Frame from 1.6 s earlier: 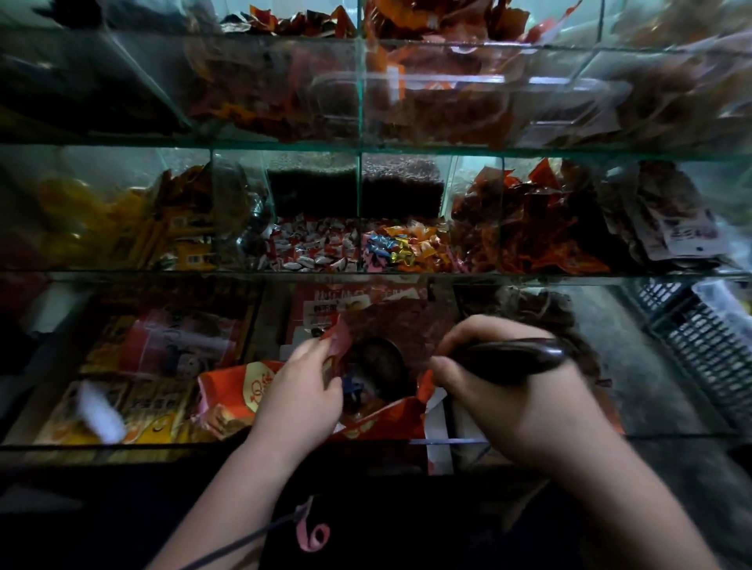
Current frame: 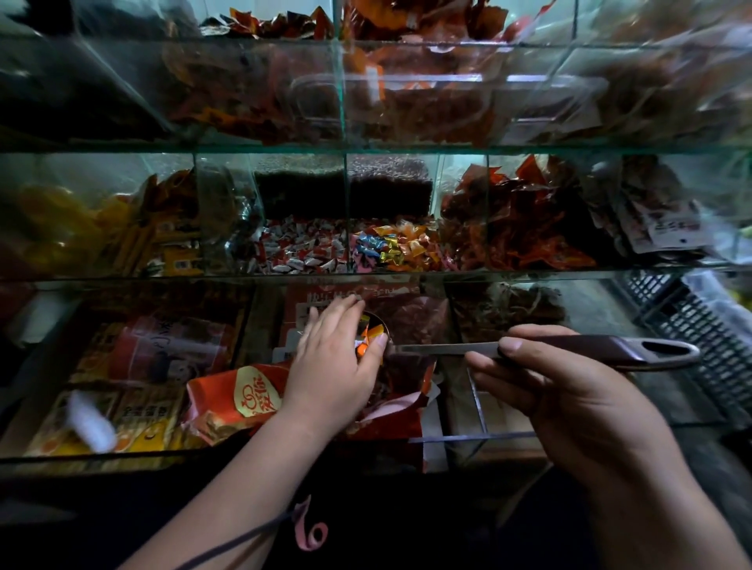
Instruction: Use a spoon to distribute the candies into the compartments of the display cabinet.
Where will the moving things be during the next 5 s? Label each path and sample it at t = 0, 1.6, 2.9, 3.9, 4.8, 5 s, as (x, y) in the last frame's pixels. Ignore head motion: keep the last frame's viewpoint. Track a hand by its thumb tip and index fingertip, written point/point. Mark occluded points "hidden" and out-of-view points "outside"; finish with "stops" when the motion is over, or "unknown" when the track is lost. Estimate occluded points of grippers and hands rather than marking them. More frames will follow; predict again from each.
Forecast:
metal ladle with dark handle: (488, 349) (474, 363) (445, 369) (495, 273) (482, 339) (479, 356)
open red plastic candy bag: (388, 374) (374, 376) (373, 367) (373, 379) stops
left hand: (381, 329)/(362, 293) (334, 370)/(325, 324) (340, 363)/(340, 320) (391, 241)/(380, 219) (380, 269)/(374, 231) (327, 321)/(335, 311)
right hand: (504, 355)/(504, 338) (470, 346)/(472, 361) (464, 339)/(461, 351) (520, 264)/(530, 258) unknown

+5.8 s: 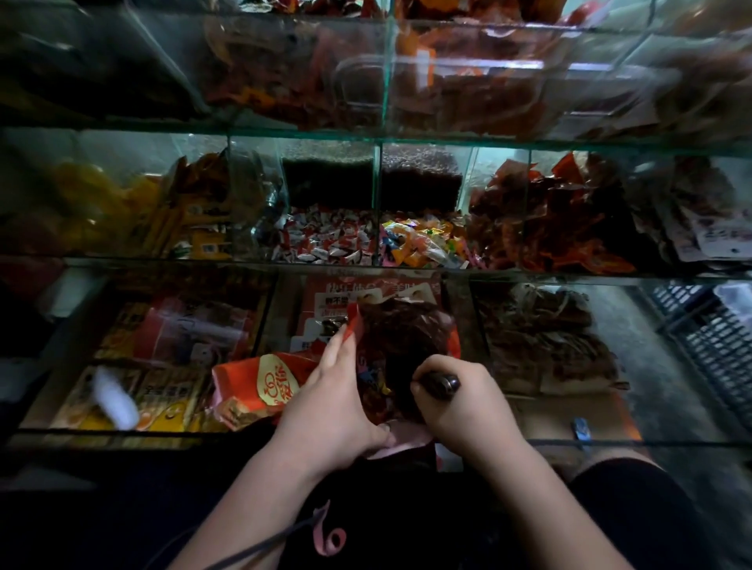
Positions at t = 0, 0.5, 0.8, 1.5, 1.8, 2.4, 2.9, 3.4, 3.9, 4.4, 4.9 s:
metal ladle with dark handle: (425, 378) (453, 374) (483, 367) (543, 311) (535, 255) (503, 266) (461, 364) (422, 373) (439, 373) (480, 370) (449, 357)
open red plastic candy bag: (394, 367) (399, 370) (408, 366) (409, 368) (409, 368) (409, 368) (414, 371) (394, 372) (397, 375) (396, 366) (393, 367)
left hand: (412, 437)/(361, 317) (415, 432)/(344, 319) (402, 383)/(356, 316) (424, 268)/(416, 236) (432, 211)/(406, 178) (374, 313)/(371, 308) (369, 369)/(378, 296) (370, 395)/(356, 312) (359, 392)/(339, 317) (375, 361)/(340, 322) (352, 388)/(350, 325)
right hand: (416, 390)/(416, 385) (463, 348)/(465, 352) (508, 340)/(511, 348) (566, 299)/(569, 303) (555, 250)/(562, 248) (501, 285)/(504, 278) (448, 380)/(446, 374) (408, 379)/(413, 378) (438, 358)/(443, 366) (501, 346)/(506, 355) (430, 352)/(436, 358)

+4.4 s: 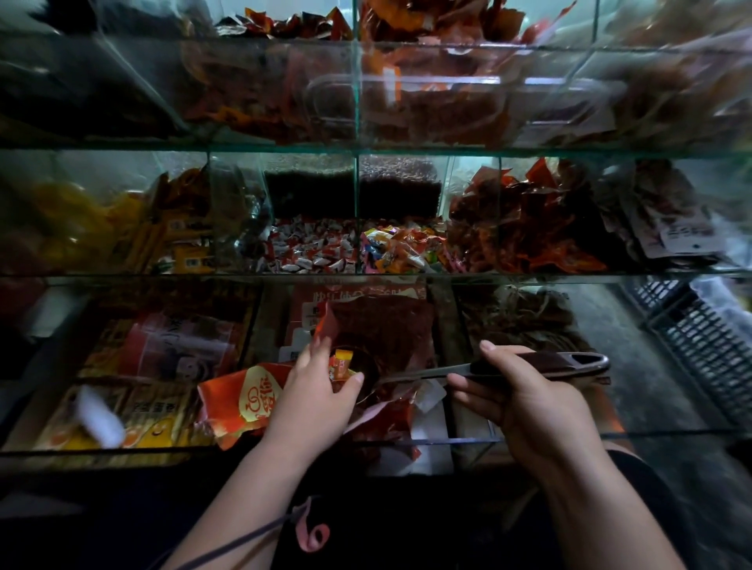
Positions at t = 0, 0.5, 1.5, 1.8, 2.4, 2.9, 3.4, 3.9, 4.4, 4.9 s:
metal ladle with dark handle: (458, 370) (429, 359) (455, 372) (476, 366) (496, 263) (464, 262) (435, 370) (403, 370) (438, 373) (479, 363)
open red plastic candy bag: (378, 370) (376, 371) (375, 371) (377, 366) (377, 366) (377, 366) (375, 370) (362, 376) (375, 371) (382, 371)
left hand: (359, 367)/(324, 330) (337, 394)/(334, 333) (350, 379)/(334, 334) (353, 355)/(334, 324) (406, 233)/(384, 192) (364, 293)/(357, 272) (344, 389)/(327, 323) (371, 414)/(318, 327) (363, 410)/(307, 324) (372, 353)/(340, 315)
right hand: (477, 346)/(482, 354) (410, 355)/(416, 361) (474, 340)/(473, 356) (490, 350)/(493, 355) (513, 250)/(519, 251) (458, 275)/(456, 267) (428, 377)/(434, 379) (387, 374)/(391, 377) (446, 349)/(447, 357) (491, 339)/(498, 350)

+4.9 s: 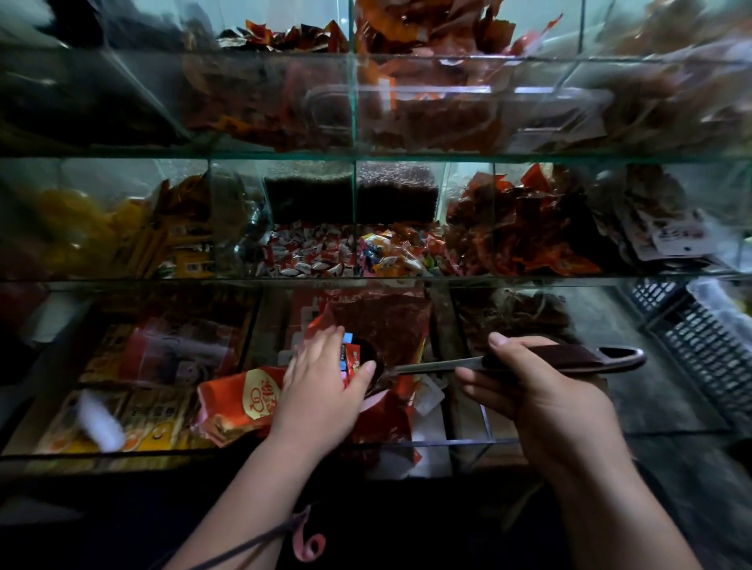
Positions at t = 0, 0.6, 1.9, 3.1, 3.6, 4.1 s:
metal ladle with dark handle: (472, 363) (507, 331) (467, 365) (419, 374) (460, 364) (475, 354)
left hand: (369, 355)/(338, 318) (386, 296)/(381, 274) (330, 389)/(328, 363) (353, 403)/(296, 332) (364, 358)/(351, 309) (367, 341)/(343, 306)
right hand: (484, 339)/(491, 350) (503, 325)/(518, 317) (467, 395)/(448, 418) (425, 343)/(423, 356) (492, 334)/(486, 351) (476, 365)/(480, 345)

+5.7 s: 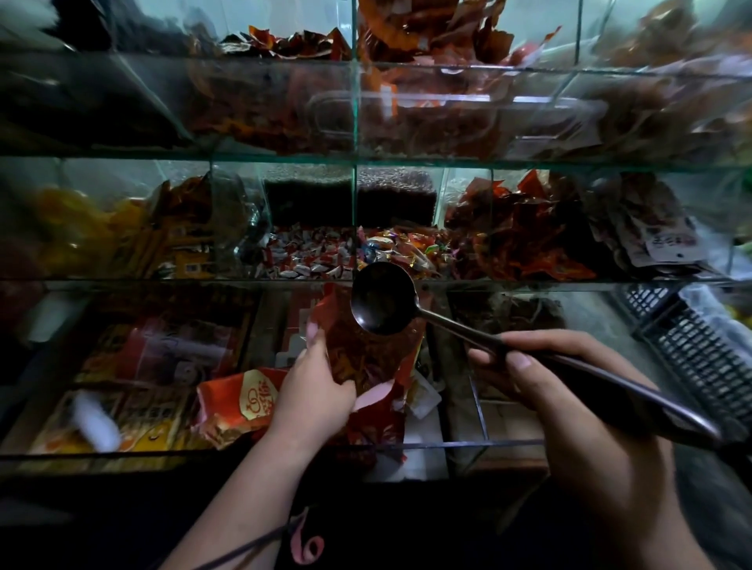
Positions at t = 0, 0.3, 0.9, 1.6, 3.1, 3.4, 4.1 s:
metal ladle with dark handle: hidden (435, 368) (400, 379) (462, 365) (470, 290) (464, 373) (384, 386)
left hand: (346, 381)/(317, 325) (366, 396)/(321, 319) (362, 409)/(324, 331) (345, 359)/(313, 323) (389, 278)/(362, 247) (341, 354)/(337, 336) (369, 413)/(318, 335)

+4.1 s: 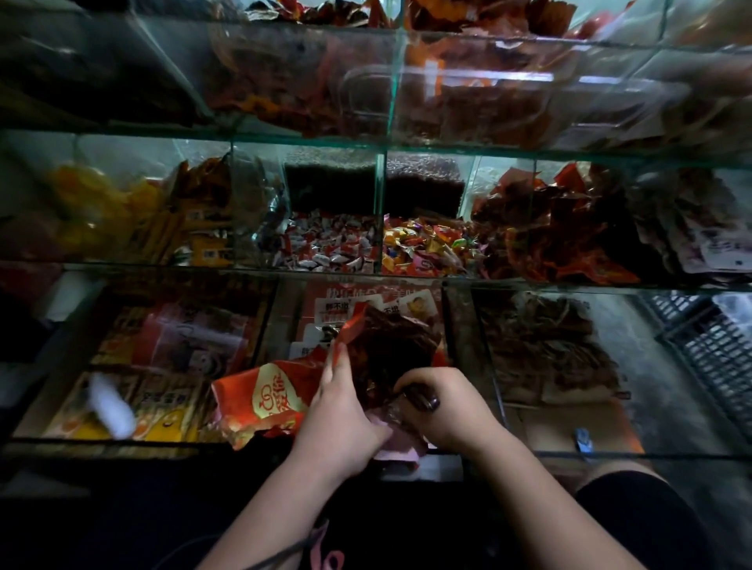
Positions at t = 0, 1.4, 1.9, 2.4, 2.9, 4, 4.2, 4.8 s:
metal ladle with dark handle: (407, 389) (546, 364) (576, 278) (505, 267) (511, 388) (436, 394) (459, 390) (512, 386)
open red plastic candy bag: (385, 374) (403, 379) (403, 379) (403, 379) (387, 392) (397, 391) (397, 391) (406, 381)
left hand: (390, 416)/(338, 331) (401, 304)/(373, 272) (408, 222)/(393, 206) (410, 262)/(383, 239) (343, 368)/(342, 341) (359, 410)/(354, 338) (349, 402)/(342, 335) (388, 363)/(371, 330)
right hand: (402, 404)/(395, 396) (570, 377)/(557, 353) (605, 270)/(613, 268) (499, 292)/(496, 279) (499, 434)/(518, 479) (435, 374)/(438, 382) (468, 363)/(464, 367) (534, 379)/(534, 376)

